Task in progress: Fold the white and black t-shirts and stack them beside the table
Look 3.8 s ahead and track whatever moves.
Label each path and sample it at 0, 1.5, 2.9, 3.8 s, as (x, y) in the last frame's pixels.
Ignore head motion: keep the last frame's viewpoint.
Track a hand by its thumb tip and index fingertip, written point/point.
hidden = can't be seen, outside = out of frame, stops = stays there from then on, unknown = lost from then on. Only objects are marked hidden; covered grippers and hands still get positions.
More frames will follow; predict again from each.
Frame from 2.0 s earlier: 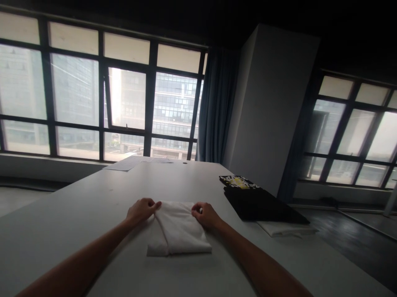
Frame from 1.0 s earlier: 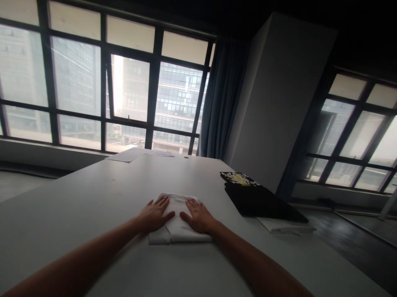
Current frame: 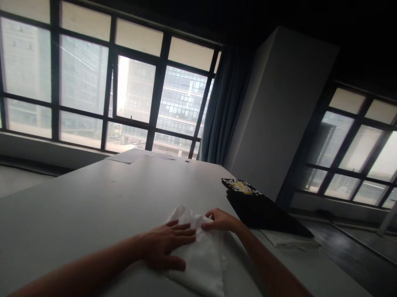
white t-shirt: (197, 250) hidden (244, 186) (244, 186)
left hand: (186, 270)/(200, 237) (157, 212)/(157, 203) (174, 201)/(174, 198) (159, 202)/(157, 208)

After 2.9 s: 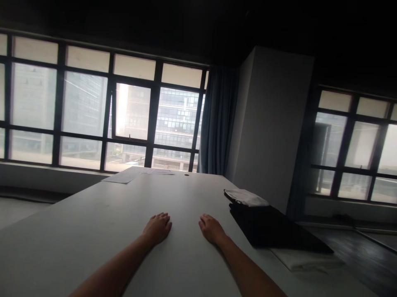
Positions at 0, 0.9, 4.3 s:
plain black t-shirt: (275, 229) (281, 231) (10, 237)
second white t-shirt: (305, 261) (305, 261) (107, 215)
left hand: (170, 223)/(171, 219) (153, 226)/(151, 234) (85, 198)/(82, 196)
right hand: (200, 221)/(199, 218) (233, 221)/(239, 214) (129, 194)/(130, 191)

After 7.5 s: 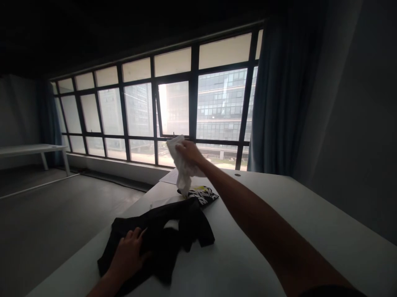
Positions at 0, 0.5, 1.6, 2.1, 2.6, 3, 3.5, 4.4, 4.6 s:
white t-shirt: (184, 165) (176, 171) (164, 202) (167, 206) stops
black t-shirt with yellow and white print: (202, 195) (202, 195) (202, 195) (175, 169) (180, 164) (187, 157) (171, 155) (183, 197) (207, 192)
plain black t-shirt: (158, 238) (162, 221) (176, 227) stops
left hand: (146, 251)/(148, 229) (165, 222)/(161, 217) (171, 221)/(171, 219) (170, 228)/(172, 225) (174, 224)/(172, 226) (174, 224)/(173, 226) (172, 221)/(172, 222) (159, 206)/(157, 204) (163, 171)/(165, 167)
right hand: (170, 154)/(173, 159) (189, 150)/(190, 152) (193, 179)/(196, 176) (187, 168)/(190, 167) unknown

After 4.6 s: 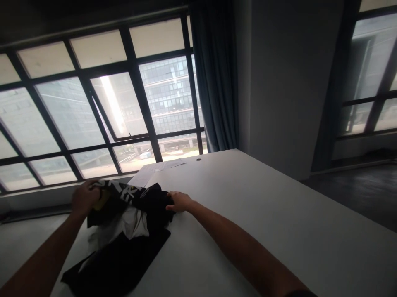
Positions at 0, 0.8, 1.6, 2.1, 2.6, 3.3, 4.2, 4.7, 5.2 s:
black t-shirt with yellow and white print: (129, 200) (246, 249) (243, 251) (235, 251) (229, 223) (215, 221) (220, 213) (214, 217) (213, 231)
plain black t-shirt: (121, 264) (121, 264) (116, 256) (122, 242) (118, 243) (114, 243) stops
left hand: (102, 187)/(105, 182) (217, 214)/(220, 205) (170, 231)/(171, 224) (162, 218)/(160, 212) unknown
right hand: (168, 209)/(168, 195) (241, 217)/(231, 205) (252, 192)/(250, 186) (253, 255)/(237, 218) (240, 217)/(238, 198) (241, 203)/(233, 186) (242, 138)/(242, 136) (244, 225)/(235, 205) (282, 246)/(260, 220)

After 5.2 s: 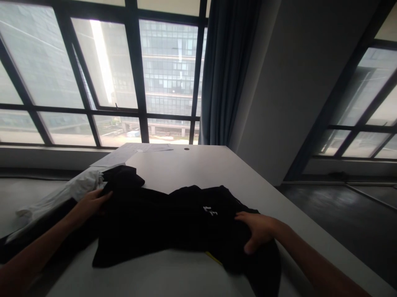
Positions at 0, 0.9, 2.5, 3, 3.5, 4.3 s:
black t-shirt with yellow and white print: (183, 224) (186, 219) (183, 212) (188, 218) (189, 217) (183, 212)
left hand: (114, 191)/(115, 194) (152, 222)/(161, 204) (117, 243)/(126, 235) (110, 260)/(107, 257) (107, 249)/(114, 248) (115, 219)/(114, 219)
right hand: (247, 248)/(233, 218) (205, 179)/(206, 171) (247, 247)/(241, 245) (274, 261)/(250, 224) (273, 248)/(253, 223) (249, 205)/(252, 215)

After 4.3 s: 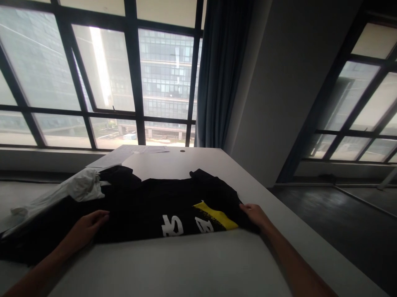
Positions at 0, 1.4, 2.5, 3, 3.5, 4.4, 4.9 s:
black t-shirt with yellow and white print: (177, 209) (179, 218) (171, 218) (170, 217) (173, 226) (174, 223) (168, 217)
left hand: (111, 215)/(110, 216) (109, 232)/(109, 218) (133, 189)/(136, 185) (126, 179)/(133, 178) (112, 213)/(115, 214) (124, 224)/(131, 211) (122, 224)/(129, 214)
right hand: (238, 202)/(241, 211) (256, 225)/(246, 215) (207, 180)/(207, 176) (210, 175)/(208, 171) (236, 222)/(226, 216) (216, 216)/(219, 206) (204, 194)/(212, 191)

